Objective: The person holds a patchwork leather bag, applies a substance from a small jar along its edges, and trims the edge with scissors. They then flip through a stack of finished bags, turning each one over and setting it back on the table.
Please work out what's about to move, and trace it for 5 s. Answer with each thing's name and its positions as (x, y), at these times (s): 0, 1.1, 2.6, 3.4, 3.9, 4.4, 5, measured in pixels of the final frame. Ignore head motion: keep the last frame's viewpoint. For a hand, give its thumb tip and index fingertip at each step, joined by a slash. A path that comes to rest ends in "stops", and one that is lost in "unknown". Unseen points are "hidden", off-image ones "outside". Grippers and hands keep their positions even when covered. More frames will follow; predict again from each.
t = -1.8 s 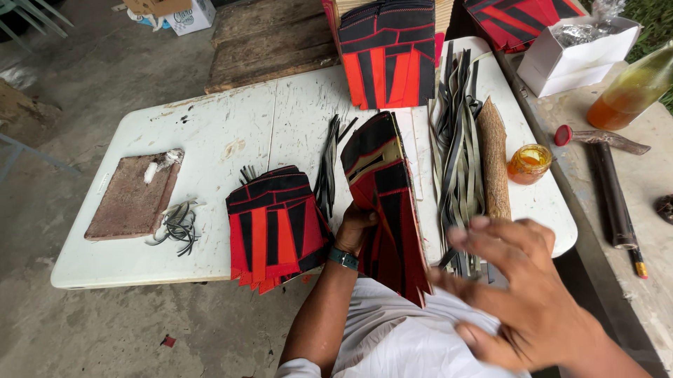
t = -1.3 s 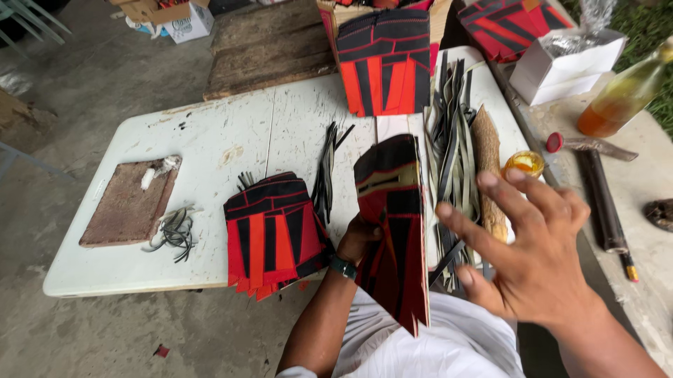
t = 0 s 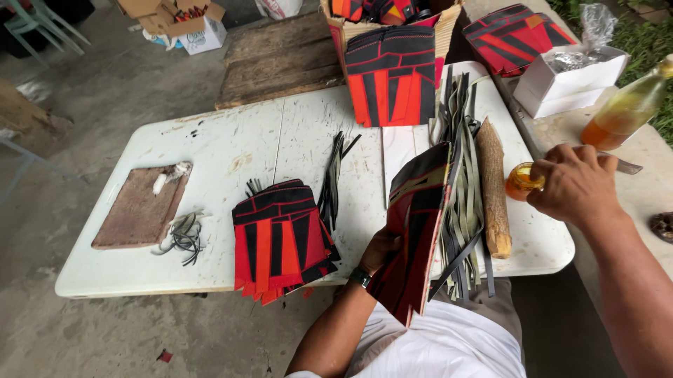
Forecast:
patchwork leather bag with zipper: (415, 231) (409, 230) (413, 272) (421, 268) (420, 269) (422, 255) (417, 244)
left hand: (408, 232)/(422, 211) (406, 228)/(429, 212) (407, 257)/(435, 233) (405, 261)/(435, 239) (407, 261)/(439, 239) (409, 255)/(441, 236) (410, 244)/(435, 222)
right hand: (527, 197)/(526, 174) (465, 314)/(437, 260) (470, 263)/(468, 220) (461, 302)/(449, 268) (469, 276)/(465, 240) (463, 309)/(449, 264) (483, 365)/(441, 283)

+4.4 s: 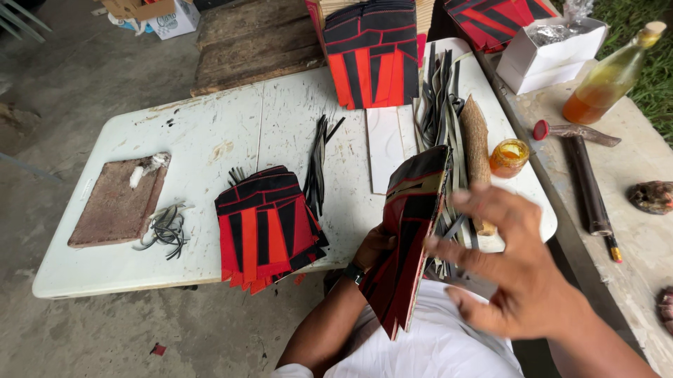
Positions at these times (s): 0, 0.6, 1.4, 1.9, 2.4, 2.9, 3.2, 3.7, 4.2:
patchwork leather bag with zipper: (410, 236) (405, 226) (405, 218) (393, 209) (394, 198) (391, 193) (393, 224) (369, 189) (365, 160)
left hand: (398, 237)/(428, 218) (398, 226)/(422, 203) (397, 221)/(415, 200) (385, 209)/(400, 185) (388, 198)/(402, 174) (385, 198)/(401, 175) (390, 214)/(415, 188) (355, 209)/(361, 189) (360, 203)/(354, 175)
right hand: (451, 287)/(436, 243) (471, 340)/(429, 263) (434, 312)/(423, 268) (513, 173)/(514, 143) (482, 203)/(482, 161) outside/(429, 337) (432, 259)/(419, 214) (506, 172)/(509, 131) (494, 182)/(500, 151)

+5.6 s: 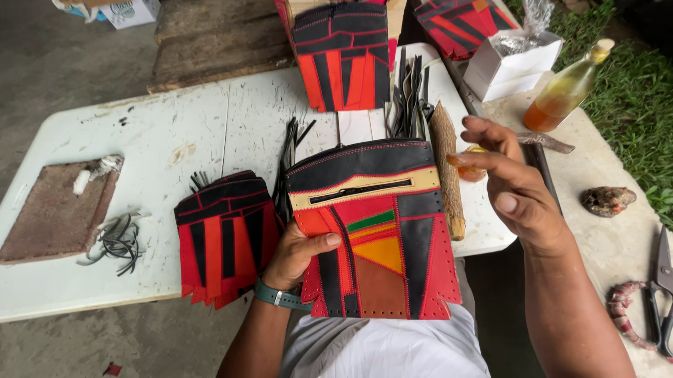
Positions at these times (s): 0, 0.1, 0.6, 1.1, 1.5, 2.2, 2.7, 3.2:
patchwork leather bag with zipper: (372, 229) (377, 233) (384, 235) (372, 217) (357, 202) (349, 208) (357, 206) (354, 199)
left hand: (337, 239)/(343, 207) (340, 243)/(347, 214) (344, 244)/(354, 221) (335, 231)/(338, 206) (324, 222)/(324, 195) (320, 220)/(321, 195) (328, 222)/(330, 198) (326, 220)/(325, 193)
right hand: (508, 207)/(461, 164) (506, 207)/(459, 164) (487, 201)/(460, 160) (463, 220)/(449, 183) (450, 227)/(436, 196) (485, 181)/(484, 163) (480, 177)/(484, 155) (472, 193)/(466, 159)

